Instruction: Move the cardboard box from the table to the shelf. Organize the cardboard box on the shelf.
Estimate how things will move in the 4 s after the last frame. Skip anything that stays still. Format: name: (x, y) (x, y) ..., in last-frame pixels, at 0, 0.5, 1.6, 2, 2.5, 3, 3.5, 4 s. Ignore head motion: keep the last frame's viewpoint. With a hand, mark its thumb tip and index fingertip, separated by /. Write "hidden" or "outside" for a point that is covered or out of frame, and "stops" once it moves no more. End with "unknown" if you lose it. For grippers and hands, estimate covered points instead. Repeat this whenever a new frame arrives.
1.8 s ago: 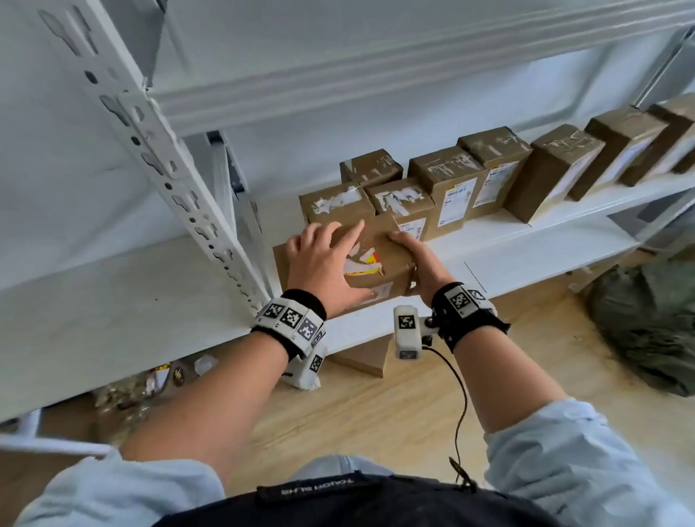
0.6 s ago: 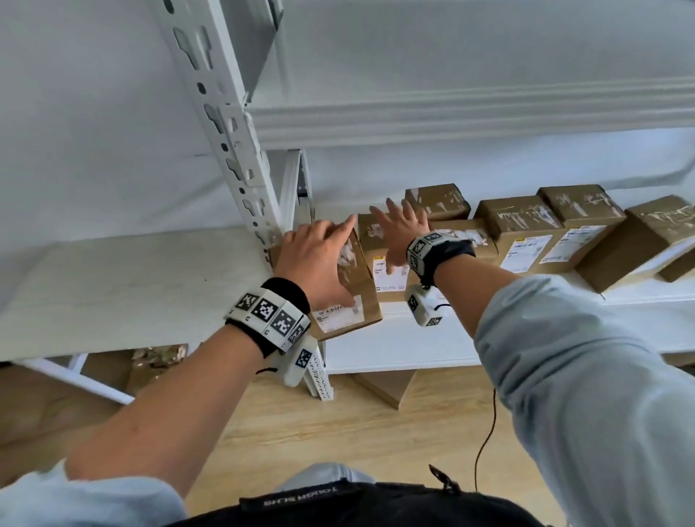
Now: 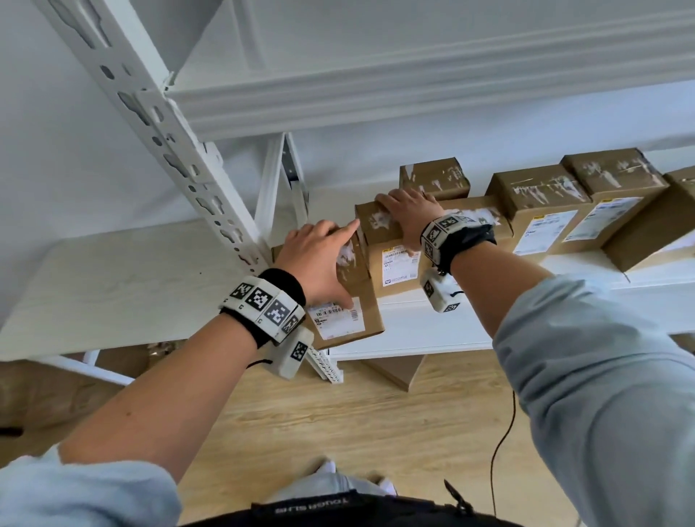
cardboard box with yellow sticker: (335, 291) (321, 255) (315, 256) (316, 259) (316, 258) (309, 249) stops
cardboard box with white torn patch: (391, 246) (391, 237) (374, 242) (382, 247) (383, 250) (392, 251) (391, 251) (392, 230)
small cardboard box with white streaks: (480, 223) (480, 223) (480, 223) (480, 223) (480, 223) (461, 242) (456, 252) (455, 260)
left hand: (357, 307)/(353, 217) (337, 277)/(351, 205) (326, 263)/(347, 208) (326, 266)/(347, 209) (326, 267)/(347, 208) (418, 270)/(424, 187) (420, 271)/(418, 197) (437, 275)/(426, 190)
right hand: (411, 246)/(379, 199) (408, 242)/(383, 198) (396, 257)/(376, 205) (395, 257)/(375, 207) (394, 252)/(376, 205) (470, 266)/(453, 194) (453, 257)/(446, 204) (456, 276)/(448, 199)

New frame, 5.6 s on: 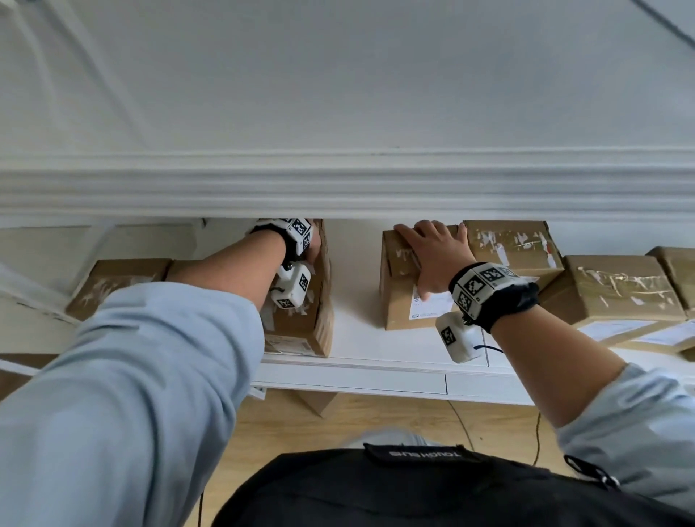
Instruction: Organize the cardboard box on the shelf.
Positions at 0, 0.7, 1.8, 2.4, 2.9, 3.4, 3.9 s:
small cardboard box with white streaks: (298, 313) (298, 313) (306, 342) (307, 313) (295, 310) (296, 312) (293, 316)
small taped cardboard box: (309, 241) (367, 256) (367, 301) (373, 305) (358, 311) (358, 311) (356, 320)
taped cardboard box with white label: (418, 278) (442, 281) (456, 273) stops
left hand: (311, 262)/(308, 256) (379, 276)/(380, 217) (326, 326)/(333, 268) (332, 322)/(302, 267) (308, 340)/(304, 261) (307, 338)/(306, 265) (301, 344)/(305, 271)
right hand: (422, 300)/(398, 227) (444, 303)/(427, 227) (370, 327)/(357, 250) (384, 327)/(359, 257) (365, 331)/(343, 265) (366, 334)/(345, 265) (362, 343)/(344, 273)

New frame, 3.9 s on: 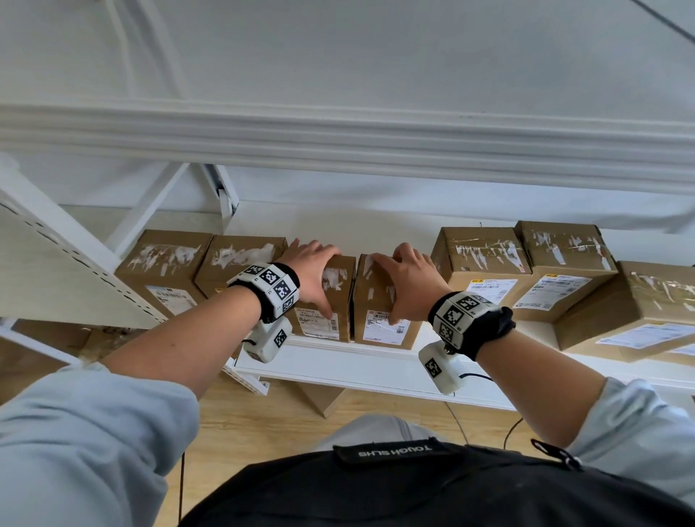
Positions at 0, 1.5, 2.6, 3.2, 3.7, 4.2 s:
small cardboard box with white streaks: (323, 298) (306, 286) stops
small taped cardboard box: (387, 301) (394, 305) (413, 298) stops
taped cardboard box with white label: (481, 266) (467, 311) (482, 300) stops
tall taped cardboard box: (560, 269) (560, 269) (570, 277) (578, 287) (568, 318) (561, 319)
cardboard box with clear tape: (632, 311) (632, 311) (632, 311) (644, 310) (653, 321) (650, 333)
left hand: (333, 320)/(338, 255) (385, 332)/(396, 259) (557, 298)/(549, 219) (595, 294)/(588, 257) (580, 332)/(579, 266) (570, 330)/(578, 269)
right hand: (391, 324)/(377, 258) (460, 332)/(442, 261) (603, 311)/(637, 226) (644, 331)/(638, 257) (656, 342)/(647, 264) (642, 357)/(634, 277)

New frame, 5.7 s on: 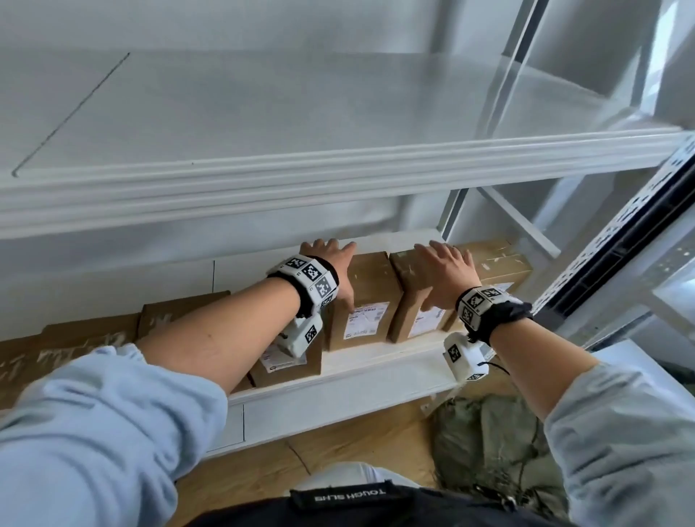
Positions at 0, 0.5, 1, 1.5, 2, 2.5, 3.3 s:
plain cardboard box with label: (364, 299) (368, 297) (370, 311) (378, 313) (415, 303) stops
plain cardboard box with label: (494, 272) (494, 272) (494, 272) (494, 272) (494, 272) (477, 283) (473, 292)
left hand: (355, 312)/(351, 245) (369, 317)/(355, 262) (359, 338)/(350, 273) (358, 338)/(349, 275) (424, 319)/(401, 243) (436, 317)/(419, 262) (433, 316)/(417, 263)
right hand: (422, 308)/(418, 243) (425, 311)/(409, 249) (424, 322)/(406, 259) (427, 324)/(407, 262) (440, 323)/(421, 243) (480, 301)/(469, 241) (470, 308)/(462, 251)

